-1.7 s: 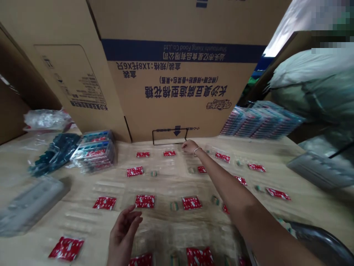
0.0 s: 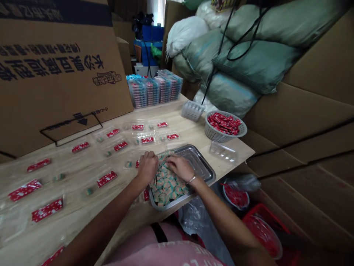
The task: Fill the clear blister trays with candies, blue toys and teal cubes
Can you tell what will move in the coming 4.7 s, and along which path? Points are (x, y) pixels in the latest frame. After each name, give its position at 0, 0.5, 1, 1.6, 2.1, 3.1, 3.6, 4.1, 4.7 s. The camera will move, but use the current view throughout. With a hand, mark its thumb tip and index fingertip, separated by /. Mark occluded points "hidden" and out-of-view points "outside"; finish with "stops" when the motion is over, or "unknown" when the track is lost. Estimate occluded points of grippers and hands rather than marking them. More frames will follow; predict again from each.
stack of beige and teal candies: hidden (163, 167) (167, 171) (161, 174) (163, 176) (162, 176) (160, 179) (156, 177) (146, 179)
left hand: (157, 161)/(158, 163) (163, 166)/(165, 169) (169, 175)/(171, 173) (163, 177)/(164, 174) (166, 177)/(166, 175) (166, 181)/(165, 176) (165, 182)/(165, 179) (158, 181)/(157, 175) (149, 183)/(147, 179)
right hand: (171, 164)/(167, 164) (172, 167)/(173, 167) (170, 173)/(167, 171) (172, 165)/(171, 165) (165, 178)/(165, 179) (165, 177)/(163, 178) (163, 178)/(161, 181) (165, 169)/(164, 169) (146, 180)/(150, 180)

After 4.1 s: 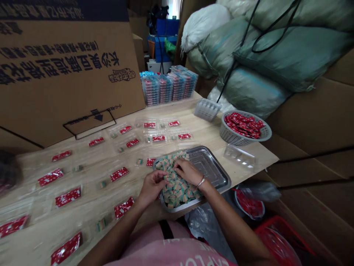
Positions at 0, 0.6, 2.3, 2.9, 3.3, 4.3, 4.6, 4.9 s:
stack of beige and teal candies: (166, 177) (157, 179) hidden hidden hidden hidden hidden hidden
left hand: (169, 181)/(167, 175) (160, 183)/(157, 179) unknown
right hand: (176, 169)/(174, 169) (157, 180)/(160, 180) unknown

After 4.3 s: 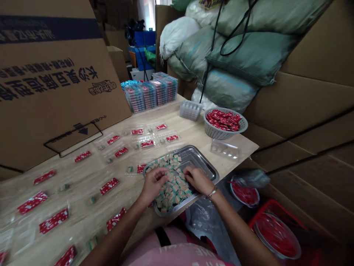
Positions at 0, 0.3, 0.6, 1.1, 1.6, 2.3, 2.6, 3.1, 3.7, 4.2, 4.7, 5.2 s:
stack of beige and teal candies: (166, 174) (172, 176) (169, 177) (168, 178) (166, 182) (165, 180) (166, 181) (161, 181) (131, 201) (84, 193) (66, 170) (66, 170)
left hand: (168, 176)/(169, 172) (173, 178)/(172, 172) (171, 180)/(167, 175) (166, 179)/(163, 176) (168, 185)/(164, 183) (165, 181)/(163, 177) (166, 182)/(165, 178) (164, 183)/(161, 179) (133, 206)/(131, 198) (64, 236)/(62, 226) (73, 201)/(69, 192) (75, 206)/(69, 193)
right hand: (186, 175)/(184, 176) (176, 176)/(176, 175) (172, 178)/(171, 177) (171, 178)/(171, 178) (178, 173)/(175, 174) (167, 180)/(169, 181) (168, 182)/(167, 184) (193, 167)/(191, 168) (137, 200)/(134, 206) (84, 196)/(81, 198) (58, 172)/(62, 170) (61, 173)/(66, 171)

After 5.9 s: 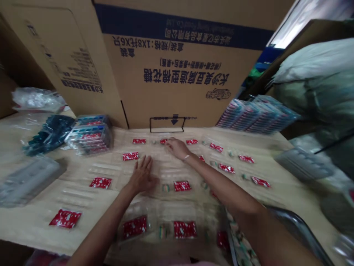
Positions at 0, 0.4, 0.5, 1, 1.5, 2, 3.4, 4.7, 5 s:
metal tray of candies: (277, 240) (282, 251) (283, 251) (246, 223) (184, 208) (188, 207) stops
stack of beige and teal candies: hidden hidden hidden hidden hidden hidden (180, 217) (183, 213) (183, 209)
left hand: (156, 179)/(154, 161) (230, 236)/(224, 209) (240, 245)/(235, 215) (201, 225)/(194, 204) (145, 220)/(144, 204) (151, 202)/(152, 204) (185, 217)/(179, 213) (187, 215)/(181, 208) (188, 213)/(181, 206)
right hand: (171, 147)/(168, 148) (320, 232)/(321, 238) (318, 240)/(318, 242) (267, 204)/(264, 196) (213, 189)/(210, 182) (164, 196)/(164, 199) (200, 188)/(198, 189) (196, 187)/(194, 187) (196, 200)/(198, 199)

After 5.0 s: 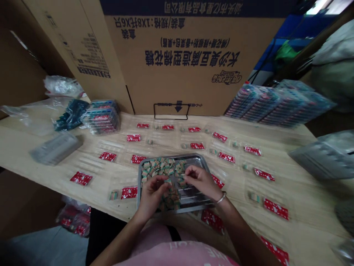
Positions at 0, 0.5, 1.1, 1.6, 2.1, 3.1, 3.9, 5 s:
stack of beige and teal candies: (168, 181) (166, 179) (166, 180) (166, 180) (165, 182) (168, 188) (157, 187) (119, 159)
left hand: (171, 184)/(168, 179) (166, 182)/(162, 178) (164, 181)/(161, 178) (163, 180)/(161, 178) (161, 181)/(159, 178) (169, 190)/(167, 186) (159, 189)/(157, 183) (117, 173)/(118, 166)
right hand: (182, 176)/(185, 177) (172, 180)/(173, 179) (171, 182)/(167, 185) (169, 183)/(170, 185) (169, 182)/(171, 181) (169, 187)/(170, 187) (159, 185)/(161, 188) (124, 158)/(123, 160)

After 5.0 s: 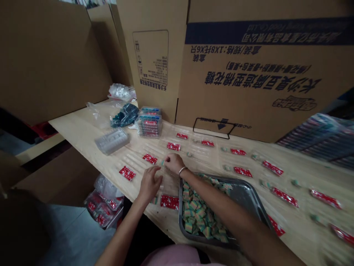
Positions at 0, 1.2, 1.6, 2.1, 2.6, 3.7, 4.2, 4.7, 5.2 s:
stack of beige and teal candies: (164, 162) (175, 164) stops
stack of beige and teal candies: hidden hidden (230, 217) (229, 215) (225, 211) (232, 219) (226, 215) (228, 217) (224, 213)
left hand: (161, 175)/(162, 168) (208, 197)/(206, 201) (233, 219)/(226, 214) (234, 222)/(226, 212) (230, 218)/(222, 208) (237, 223)/(227, 216) (235, 221)/(222, 212) (236, 222)/(229, 216) (231, 218)/(221, 209)
right hand: (166, 162)/(164, 163) (231, 210)/(233, 212) (242, 222)/(242, 222) (231, 209)/(229, 211) (231, 206)/(226, 204) (239, 209)/(235, 208) (242, 213)/(242, 215) (229, 219)/(226, 217) (230, 211)/(232, 213)

